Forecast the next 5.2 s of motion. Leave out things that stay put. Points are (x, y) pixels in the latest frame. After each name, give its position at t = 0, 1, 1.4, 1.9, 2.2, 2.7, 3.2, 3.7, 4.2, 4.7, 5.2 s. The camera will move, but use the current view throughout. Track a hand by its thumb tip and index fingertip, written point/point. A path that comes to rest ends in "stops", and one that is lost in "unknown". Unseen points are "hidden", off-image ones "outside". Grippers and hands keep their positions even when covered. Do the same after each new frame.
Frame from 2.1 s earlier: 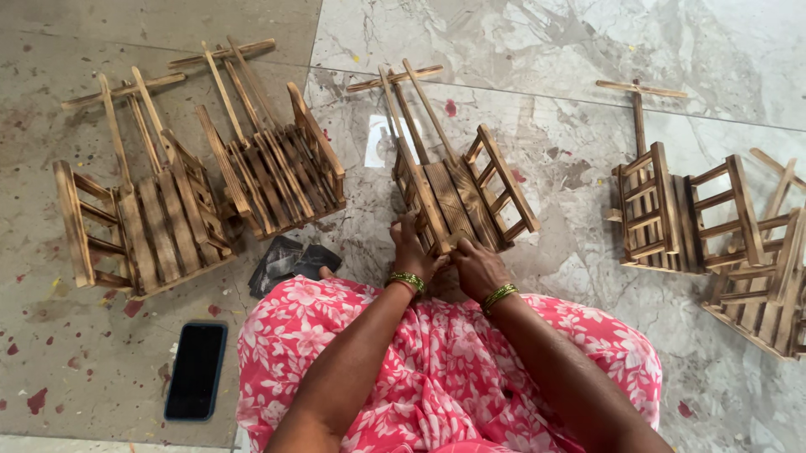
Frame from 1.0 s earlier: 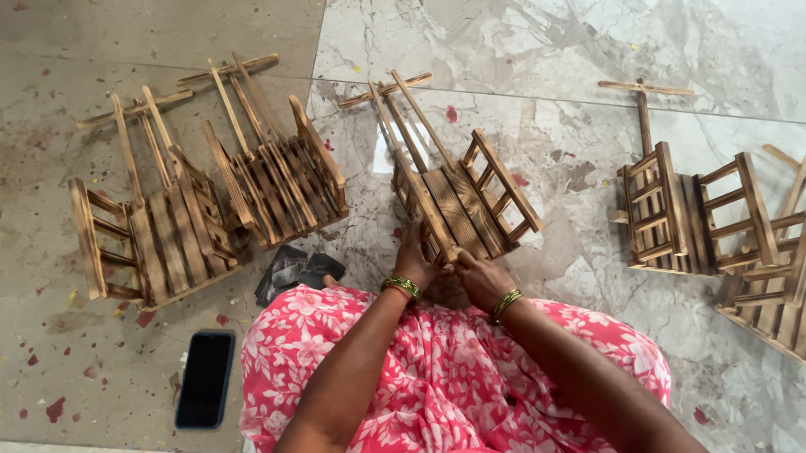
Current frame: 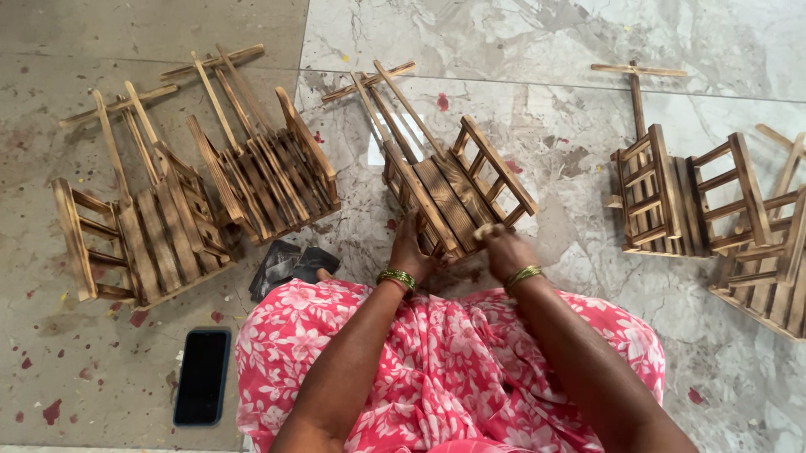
piece of sandpaper: (484, 232) (466, 242) (487, 228) (503, 222) (477, 232) (495, 220) (487, 230) (465, 241) (450, 246) (470, 231) (490, 218)
right hand: (488, 252)/(476, 245) (481, 261)/(464, 248) (495, 243)/(476, 238) (496, 244)/(483, 239) (481, 239)/(465, 230) (491, 238)/(479, 234) (484, 245)/(475, 236) (455, 249)/(445, 244) (450, 252)/(444, 246) (471, 236)/(461, 239) (491, 232)/(480, 232)

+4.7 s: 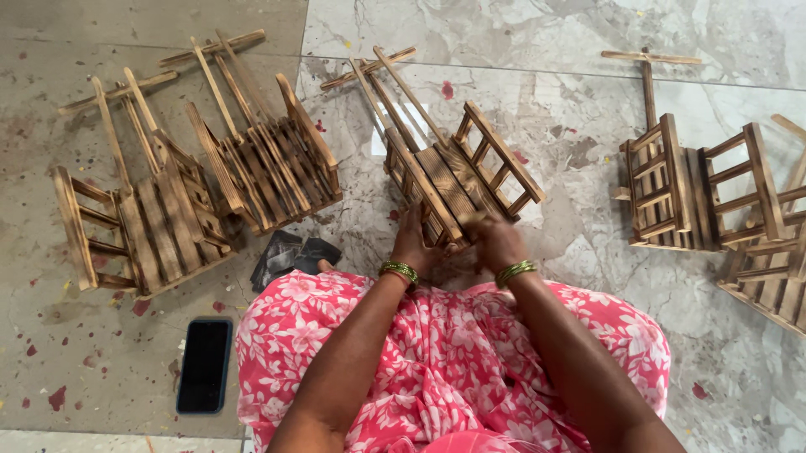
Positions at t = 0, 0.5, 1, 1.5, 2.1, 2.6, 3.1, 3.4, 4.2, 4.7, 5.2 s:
piece of sandpaper: (474, 223) (494, 209) (489, 217) (473, 224) (530, 184) (513, 184) (551, 175) (501, 200) (444, 232) (430, 239) (436, 234)
left hand: (455, 246)/(420, 191) (452, 245)/(417, 190) (449, 243)/(419, 190) (454, 246)/(418, 192) (423, 232)/(403, 178) (437, 228)/(390, 199) (491, 243)/(463, 202) (447, 244)/(448, 222) (441, 247)/(439, 240) (438, 248)/(438, 241) (439, 258)/(436, 244)
right hand: (475, 227)/(465, 231) (496, 224)/(484, 223) (490, 228)/(484, 229) (473, 231)/(466, 229) (539, 188)/(536, 182) (522, 185)/(520, 181) (568, 177)/(572, 175) (499, 204)/(499, 202) (446, 247)/(433, 245) (433, 255)/(427, 251) (451, 241)/(441, 244)

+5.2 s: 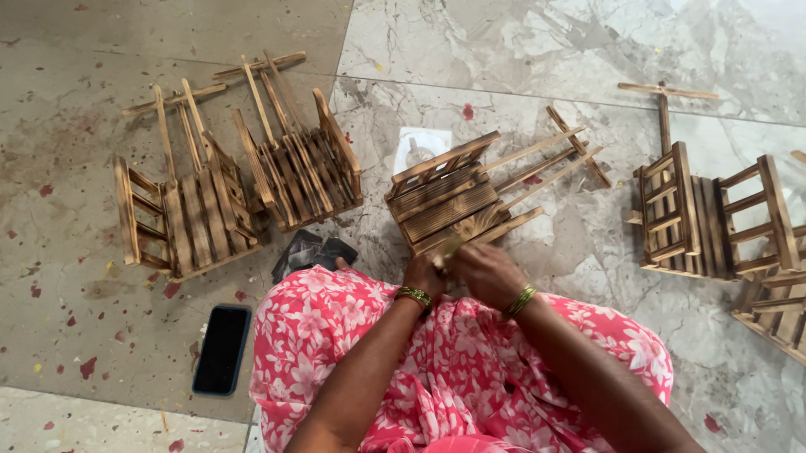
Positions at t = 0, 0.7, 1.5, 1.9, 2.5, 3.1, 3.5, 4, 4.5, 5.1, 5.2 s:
piece of sandpaper: (450, 248) (490, 215) (447, 237) (501, 214) (459, 237) (439, 253) (482, 224) (490, 217) (500, 211) (469, 228) (437, 250)
right hand: (464, 255)/(454, 257) (492, 227)/(493, 229) (452, 251)/(450, 249) (501, 224)/(497, 226) (463, 250)/(464, 251) (441, 263)/(431, 257) (482, 230)/(474, 238) (493, 231)/(479, 241) (505, 223)/(492, 226) (477, 245)/(466, 245) (450, 260)/(434, 261)

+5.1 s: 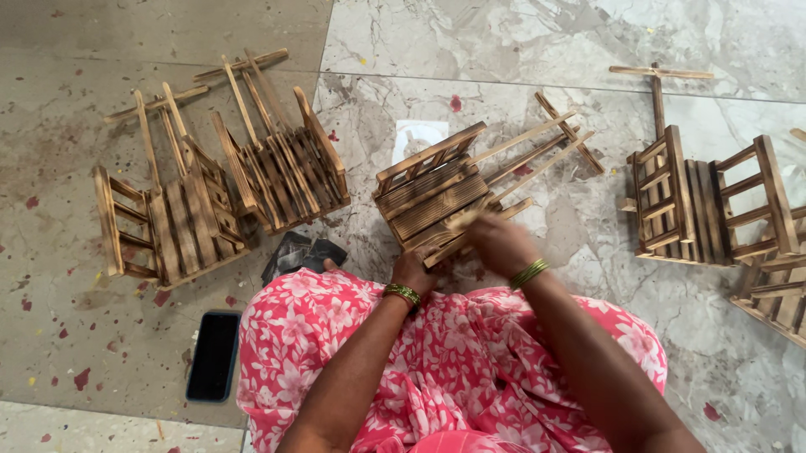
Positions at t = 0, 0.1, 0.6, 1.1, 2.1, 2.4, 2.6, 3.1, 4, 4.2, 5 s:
piece of sandpaper: (462, 221) (430, 246) (432, 244) (448, 233) (454, 229) (503, 202) (456, 230) (460, 225) (500, 202) (436, 240) (516, 197)
right hand: (471, 238)/(460, 239) (443, 255)/(427, 257) (446, 260)/(433, 255) (459, 246)/(443, 243) (460, 242)/(442, 233) (509, 210)/(491, 202) (468, 241)/(450, 240) (465, 236)/(450, 235) (510, 203)/(499, 194) (449, 246)/(432, 240) (513, 204)/(500, 199)

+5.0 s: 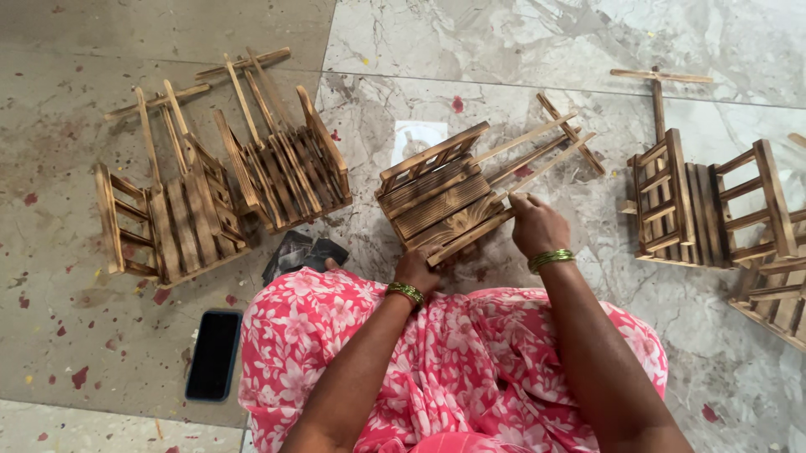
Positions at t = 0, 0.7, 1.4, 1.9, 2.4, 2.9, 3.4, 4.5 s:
miniature wooden bullock cart: (445, 199) (446, 198) (443, 208) (446, 213) (461, 236) (464, 224) (477, 235) (487, 240)
piece of sandpaper: (516, 199) (539, 192) (493, 185) (487, 194) (484, 182) (499, 149) (484, 181) (425, 226)
left hand: (439, 273)/(442, 247) (456, 265)/(436, 216) (452, 240)/(448, 228) (447, 244)/(447, 231) (410, 215)/(417, 232) (389, 206)/(407, 210) (406, 208)/(422, 218) (394, 226)/(421, 226)
right hand: (514, 206)/(500, 201) (535, 194)/(532, 202) (500, 195)/(488, 190) (486, 205)/(480, 198) (482, 196)/(480, 190) (500, 167)/(495, 160) (483, 192)/(477, 185) (433, 243)/(424, 233)

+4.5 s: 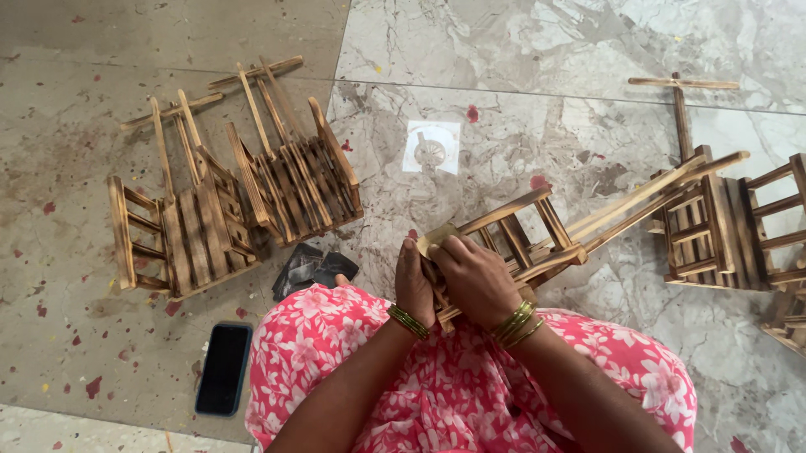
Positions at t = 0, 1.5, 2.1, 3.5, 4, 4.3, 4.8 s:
piece of sandpaper: (437, 239) (489, 215) (477, 223) (531, 198) (461, 231) (521, 197) (543, 190)
left hand: (406, 239)/(434, 239) (419, 237)/(463, 233) (425, 234)/(472, 233) (427, 234)/(476, 232) (427, 236)/(463, 230) (426, 234)/(473, 233) (426, 237)/(475, 235)
right hand: (446, 257)/(437, 246) (485, 226)/(483, 215) (489, 229)/(477, 230) (529, 218)/(532, 205) (476, 239)/(471, 235) (536, 220)/(520, 197) (533, 213)/(536, 200)

